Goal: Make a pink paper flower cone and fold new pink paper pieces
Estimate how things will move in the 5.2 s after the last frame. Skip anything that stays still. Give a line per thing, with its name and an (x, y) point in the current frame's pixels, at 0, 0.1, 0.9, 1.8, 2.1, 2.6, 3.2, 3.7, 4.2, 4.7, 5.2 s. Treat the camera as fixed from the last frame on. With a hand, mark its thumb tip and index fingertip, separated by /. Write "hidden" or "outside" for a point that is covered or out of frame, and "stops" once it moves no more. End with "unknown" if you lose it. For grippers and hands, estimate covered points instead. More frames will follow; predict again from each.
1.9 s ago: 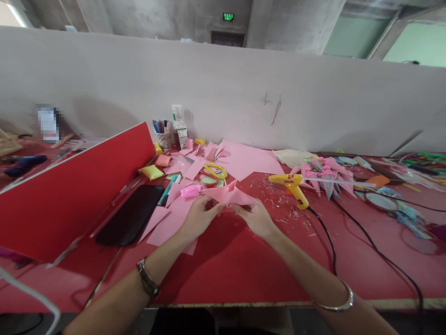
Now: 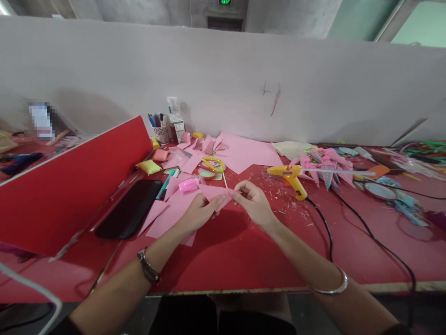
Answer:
small folded pink paper cone: (222, 196) (222, 196) (225, 192) (233, 202) (232, 202) (231, 202) (236, 194) (228, 192) (227, 192) (227, 191) (227, 197)
left hand: (223, 196)/(219, 211) (222, 195)/(218, 210) (226, 197)/(216, 213) (224, 197)/(216, 210) (221, 193)/(214, 209) (228, 206)/(216, 219) (230, 205)/(227, 219) (221, 192)/(212, 209) (216, 186)/(219, 194) (225, 197)/(225, 189) (220, 192)/(222, 194)
right hand: (230, 192)/(236, 195) (231, 193)/(237, 195) (232, 191)/(233, 200) (226, 203)/(223, 206) (225, 197)/(233, 216) (227, 201)/(231, 214) (244, 181)/(238, 203) (231, 194)/(234, 201) (231, 196)/(226, 196) (232, 197)/(226, 194) (230, 195)/(230, 196)

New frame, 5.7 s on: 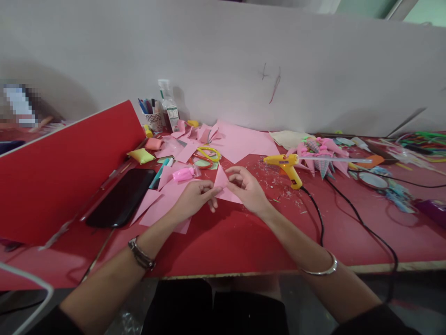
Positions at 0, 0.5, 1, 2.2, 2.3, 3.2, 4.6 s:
small folded pink paper cone: (224, 185) (223, 186) (222, 182) (225, 182) (225, 182) (227, 181) (228, 196)
left hand: (226, 190)/(217, 199) (224, 190)/(215, 198) (220, 183)/(216, 194) (224, 193)/(229, 207) (225, 192)/(231, 207) (228, 190)/(218, 213) (223, 190)/(216, 215)
right hand: (226, 184)/(226, 174) (223, 185)/(226, 197) (224, 188)/(222, 188) (223, 183)/(227, 185) (224, 181)/(230, 187) (227, 181)/(229, 205) (226, 183)/(230, 204)

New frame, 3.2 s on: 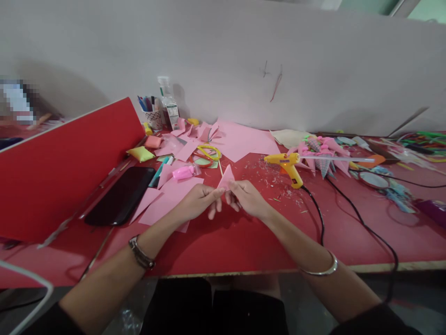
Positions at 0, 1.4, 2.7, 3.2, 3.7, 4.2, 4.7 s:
small folded pink paper cone: (227, 180) (228, 195) (224, 183) (227, 174) (239, 174) stops
left hand: (228, 188)/(218, 212) (223, 189)/(216, 214) (221, 185)/(217, 204) (220, 183)/(224, 205) (187, 200)/(190, 202) (203, 253)/(188, 215) (202, 261)/(194, 220)
right hand: (227, 179)/(229, 204) (226, 181)/(230, 203) (218, 193)/(222, 204) (226, 178)/(230, 192) (238, 182)/(246, 193) (233, 184)/(239, 196) (186, 200)/(194, 169)

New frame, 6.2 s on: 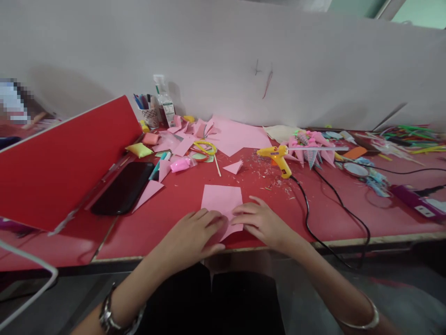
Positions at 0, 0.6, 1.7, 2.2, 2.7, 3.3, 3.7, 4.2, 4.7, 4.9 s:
rectangular pink paper sheet: (222, 209) (232, 215) (225, 207) (224, 209) (225, 209) (224, 210) (225, 209) (225, 210) (228, 206) (229, 206)
right hand: (242, 221)/(229, 227) (245, 221)/(244, 226) (219, 202)/(228, 206) (220, 200)/(228, 205) (220, 199)/(227, 205) (220, 198)/(226, 204) (220, 199)/(227, 204) (221, 198)/(225, 202) (231, 261)/(218, 247) (231, 255)/(222, 242)

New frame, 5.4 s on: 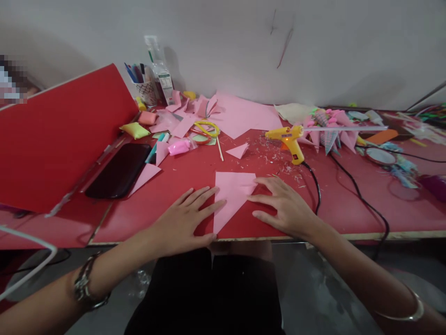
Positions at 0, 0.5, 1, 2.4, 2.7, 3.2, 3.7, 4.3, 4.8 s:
rectangular pink paper sheet: (231, 195) (231, 195) (231, 196) (233, 201) (234, 208) (228, 230) (229, 218) (230, 210) (229, 209)
right hand: (251, 212)/(246, 199) (250, 210)/(251, 192) (251, 212)/(252, 194) (236, 240)/(229, 224) (240, 239)/(236, 216) (245, 228)/(232, 227) (236, 232)/(233, 232) (236, 217)/(242, 222) (236, 211)/(244, 216)

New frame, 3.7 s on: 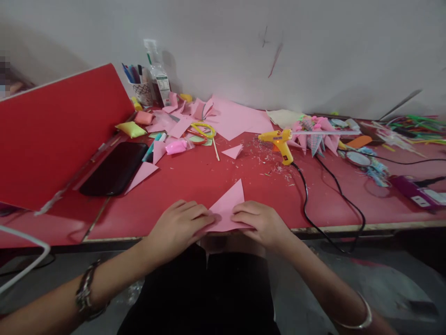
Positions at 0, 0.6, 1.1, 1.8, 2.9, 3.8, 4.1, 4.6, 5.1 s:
rectangular pink paper sheet: (225, 213) (226, 206) (225, 205) (224, 204) (225, 205) (225, 206) (224, 199) (246, 199) (244, 204)
left hand: (211, 224)/(218, 219) (213, 214)/(196, 218) (207, 208)/(196, 209) (186, 221)/(209, 220) (175, 225)/(197, 221) (184, 216)/(203, 207) (200, 202)/(212, 200) (226, 200)/(228, 195) (229, 200)/(228, 186)
right hand: (233, 225)/(230, 226) (232, 211)/(238, 217) (232, 207)/(239, 212) (233, 207)/(238, 211) (246, 227)/(234, 219) (234, 216)/(222, 201) (242, 198)/(232, 202) (247, 179)/(239, 186) (246, 188)/(238, 187)

